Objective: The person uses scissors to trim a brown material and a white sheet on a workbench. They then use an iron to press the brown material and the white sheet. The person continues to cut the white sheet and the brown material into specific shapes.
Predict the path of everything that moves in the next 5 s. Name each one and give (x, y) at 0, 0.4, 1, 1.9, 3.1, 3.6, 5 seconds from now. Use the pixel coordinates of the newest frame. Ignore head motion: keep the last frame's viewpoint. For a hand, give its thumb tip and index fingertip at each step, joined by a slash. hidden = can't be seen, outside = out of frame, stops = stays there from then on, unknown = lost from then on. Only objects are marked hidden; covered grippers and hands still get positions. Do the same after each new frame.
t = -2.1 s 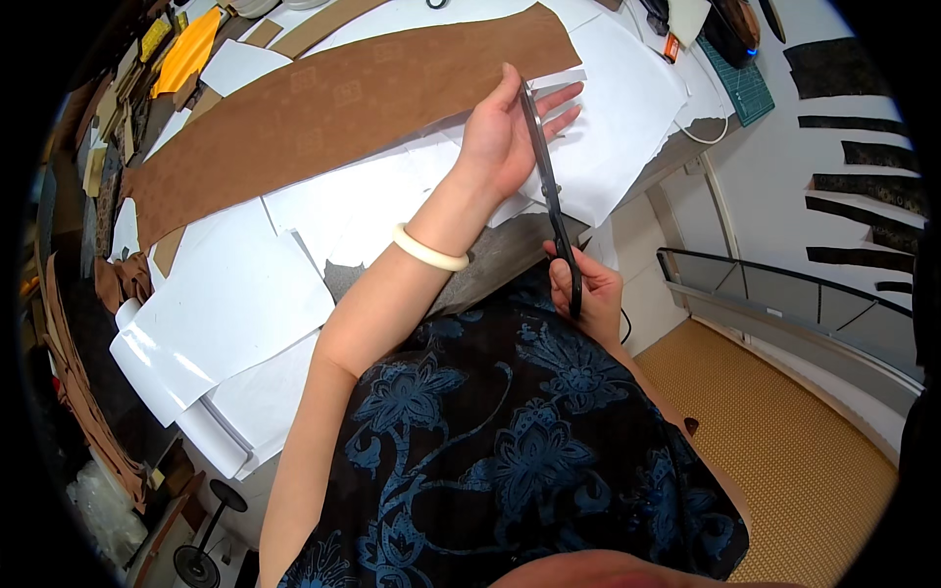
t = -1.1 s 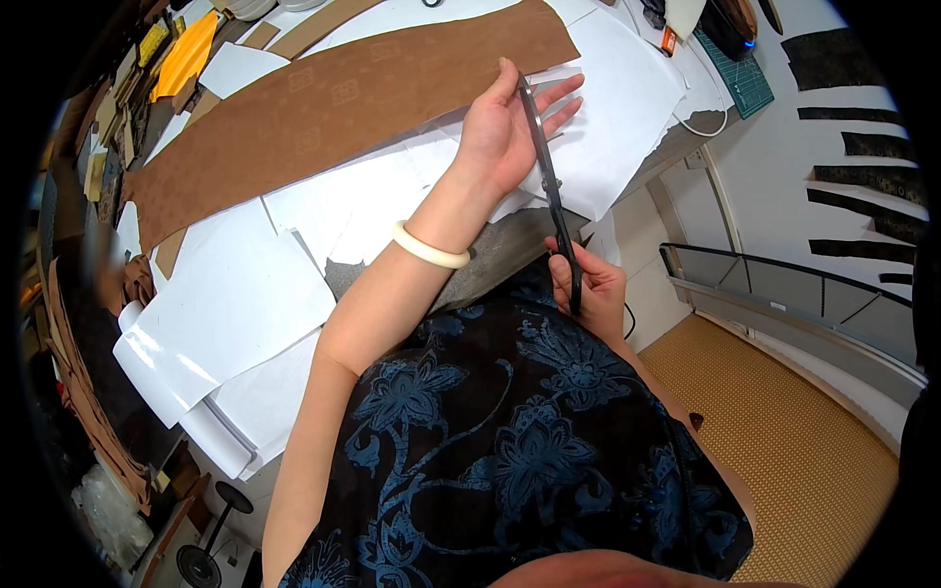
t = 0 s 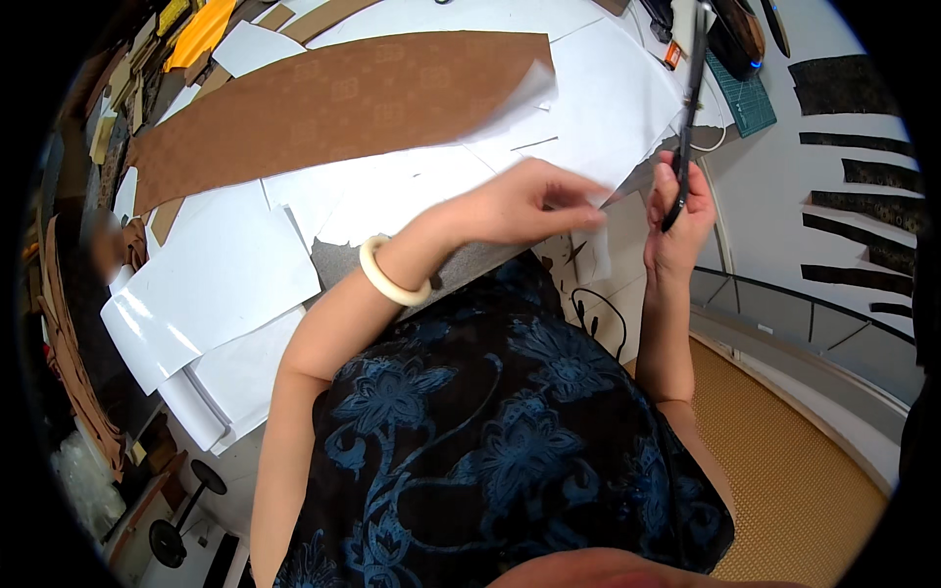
large black scissors: (690, 110) (688, 113) (569, 48) (521, 34) (589, 40) stops
long brown panel with white backing: (346, 106) (350, 94) (343, 97) (313, 110) (341, 87) (313, 117) (294, 122)
black and copper iron: (743, 32) (743, 32) (743, 32) (743, 32) (743, 32) outside (503, 42)
left hand: (591, 229)/(606, 198) (521, 130)/(523, 79) (512, 125)/(505, 99) (432, 63)/(435, 88) (538, 159)/(547, 126) (359, 156)/(349, 118) unknown
right hand: (658, 168)/(663, 158) (644, 166)/(660, 159) (546, 96)/(562, 85) (508, 96)/(534, 83) (763, 53)/(778, 45) outside (501, 1)/outside

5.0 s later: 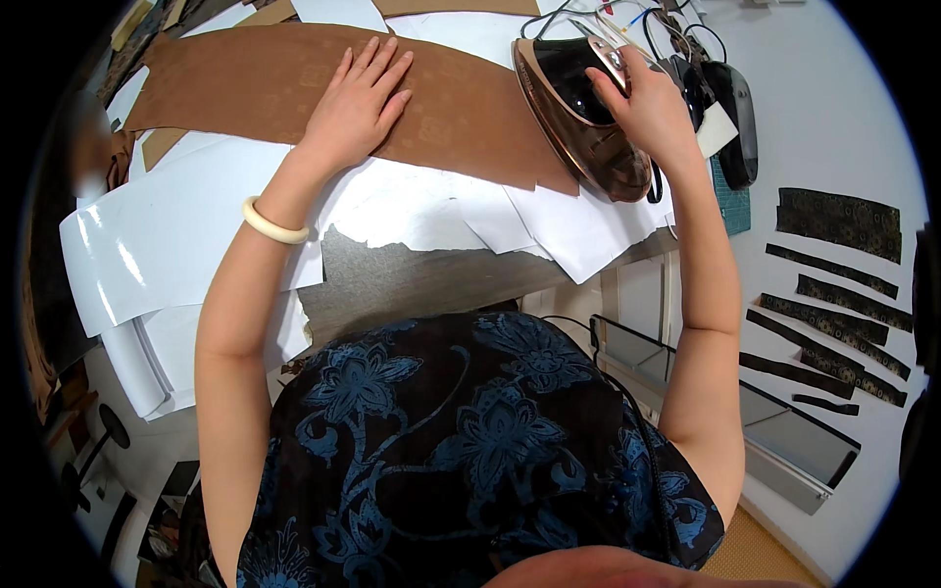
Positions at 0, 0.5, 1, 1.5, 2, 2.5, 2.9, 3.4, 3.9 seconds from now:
long brown panel with white backing: (346, 96) (346, 96) (346, 96) (346, 96) (346, 96) (346, 96) (346, 96) (375, 106) (366, 124)
black and copper iron: (585, 115) (589, 116) (537, 120) (551, 150) (559, 145) (549, 147) (600, 175) (659, 178) (586, 165)
right hand: (592, 73)/(620, 68) (596, 82)/(614, 62) (539, 120)/(565, 85) (565, 166)/(585, 128) (553, 105)/(571, 73) (556, 82)/(581, 49) (618, 118)/(633, 87) (679, 127)/(689, 89) (598, 115)/(612, 77)

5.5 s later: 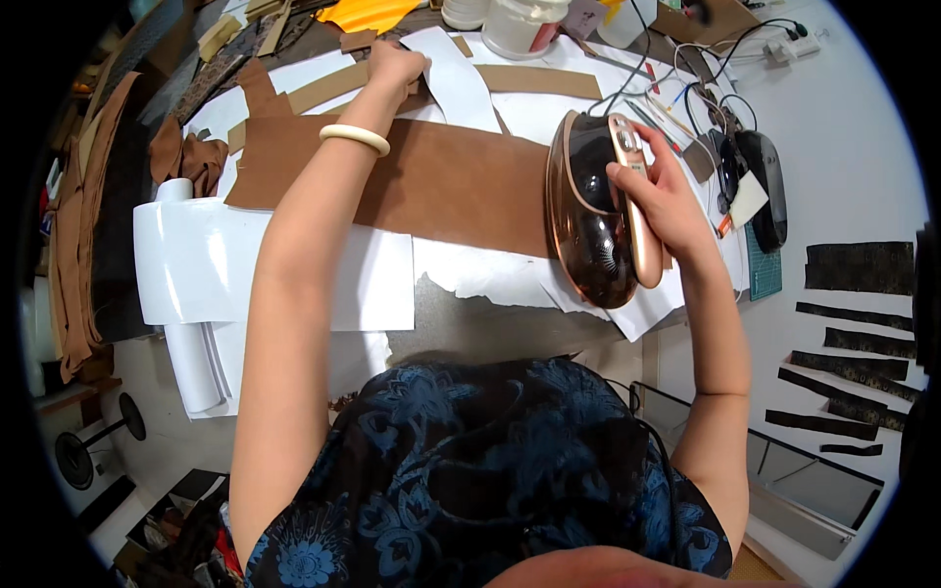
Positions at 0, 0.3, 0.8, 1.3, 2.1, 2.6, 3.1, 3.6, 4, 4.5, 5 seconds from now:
black and copper iron: (600, 206) (575, 180) (535, 160) (528, 149) (519, 215) (516, 226) (518, 221) (562, 155) (554, 219) (563, 136) (571, 222)
smaller curved white-backed brown piece: (453, 76) (371, 50) (350, 63) stops
left hand: (422, 50)/(391, 43) (286, 37)/(250, 46) (401, 229)/(401, 184) unknown
right hand: (608, 171)/(617, 129) (588, 171)/(577, 130) (531, 143)/(542, 116) (523, 127)/(542, 103) (522, 214)/(536, 178) (522, 225)/(531, 187) (522, 219)/(536, 181) (557, 133)/(583, 116) (562, 215)/(575, 181) (565, 124)/(580, 105) (583, 223)/(609, 196)

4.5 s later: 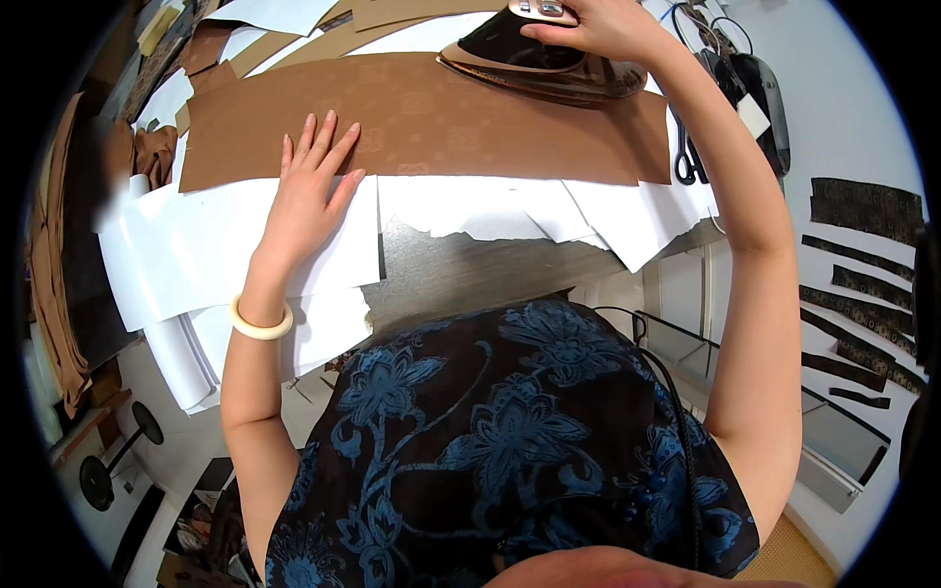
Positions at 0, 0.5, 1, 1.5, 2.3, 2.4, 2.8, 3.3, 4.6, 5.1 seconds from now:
black and copper iron: (537, 53) (554, 144) (593, 85) (595, 131) (613, 122) (613, 122) (600, 134) (512, 97) (419, 69) (443, 63)
right hand: (536, 37)/(552, 18) (568, 143)/(595, 112) (607, 81)/(643, 70) (609, 130)/(637, 106) (707, 95)/(722, 95) (709, 95)/(723, 94) (638, 108)/(635, 81) (509, 75)/(534, 47) (385, 46)/(434, 14) (411, 42)/(455, 12)

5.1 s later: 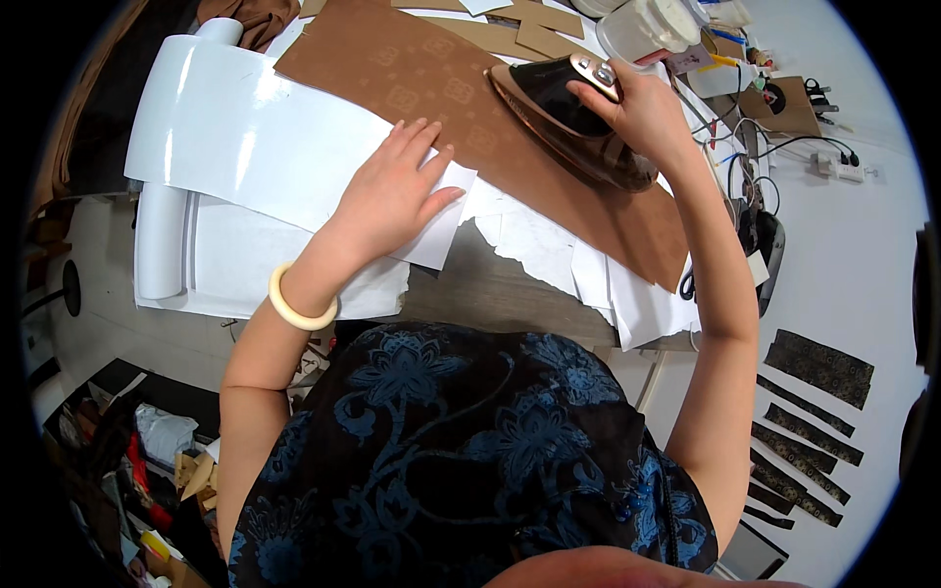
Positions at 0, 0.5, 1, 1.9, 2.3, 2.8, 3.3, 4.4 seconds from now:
long brown panel with white backing: (478, 112) (478, 112) (478, 112) (478, 112) (507, 95) (565, 166) (564, 167) (571, 137)
black and copper iron: (573, 118) (541, 152) (544, 157) (591, 162) (633, 178) (655, 209) (765, 271) (777, 270)
left hand: (453, 189)/(445, 148) (433, 186)/(427, 146) (442, 244)/(429, 221) (375, 120)/(388, 121) (476, 68)/(470, 48) (595, 191)/(616, 167) (541, 143)/(533, 84) (533, 92)/(601, 58)
right hand: (572, 89)/(606, 84) (545, 142)/(586, 122) (547, 148)/(585, 126) (595, 145)/(630, 139) (650, 153)/(678, 168) (674, 190)/(698, 203) (800, 266)/(788, 289) (802, 278)/(803, 285)

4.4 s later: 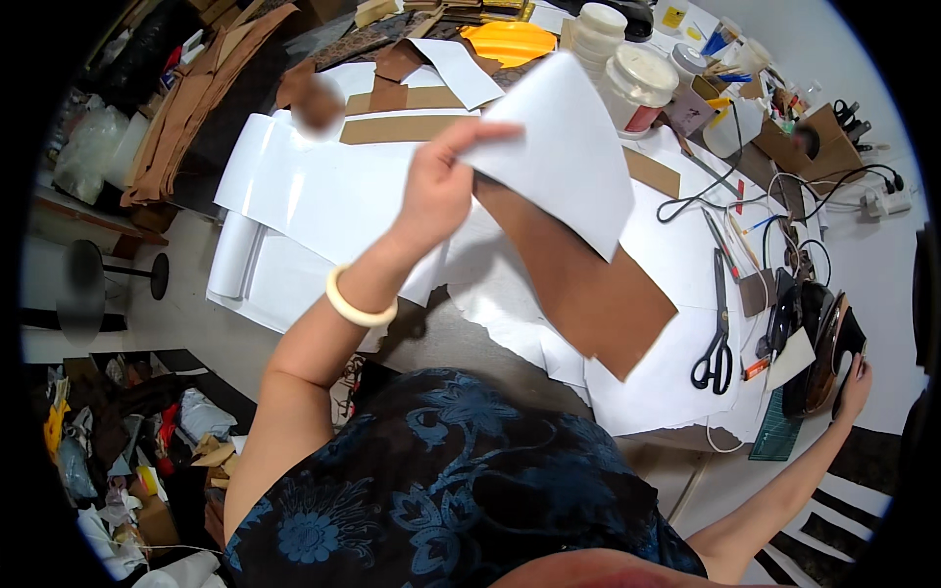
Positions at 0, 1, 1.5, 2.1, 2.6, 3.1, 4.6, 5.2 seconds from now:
long brown panel with white backing: (559, 213) (384, 58) stops
smaller curved white-backed brown piece: (459, 71) (461, 84) (481, 69) (569, 245) (555, 272) stops
left hand: (460, 168)/(514, 126) (416, 93)/(424, 81) (447, 100)/(466, 117) (527, 133)/(542, 138) (512, 162)/(499, 120) (534, 324)/(564, 300) (515, 337)/(536, 309) (510, 338)/(534, 309)
right hand: (860, 356)/(863, 365) (504, 98)/(517, 89) (496, 66)/(508, 63) (585, 332)/(594, 318) (705, 352)/(707, 351) (791, 382)/(795, 384) (823, 226)/(824, 228) (844, 220)/(846, 217)

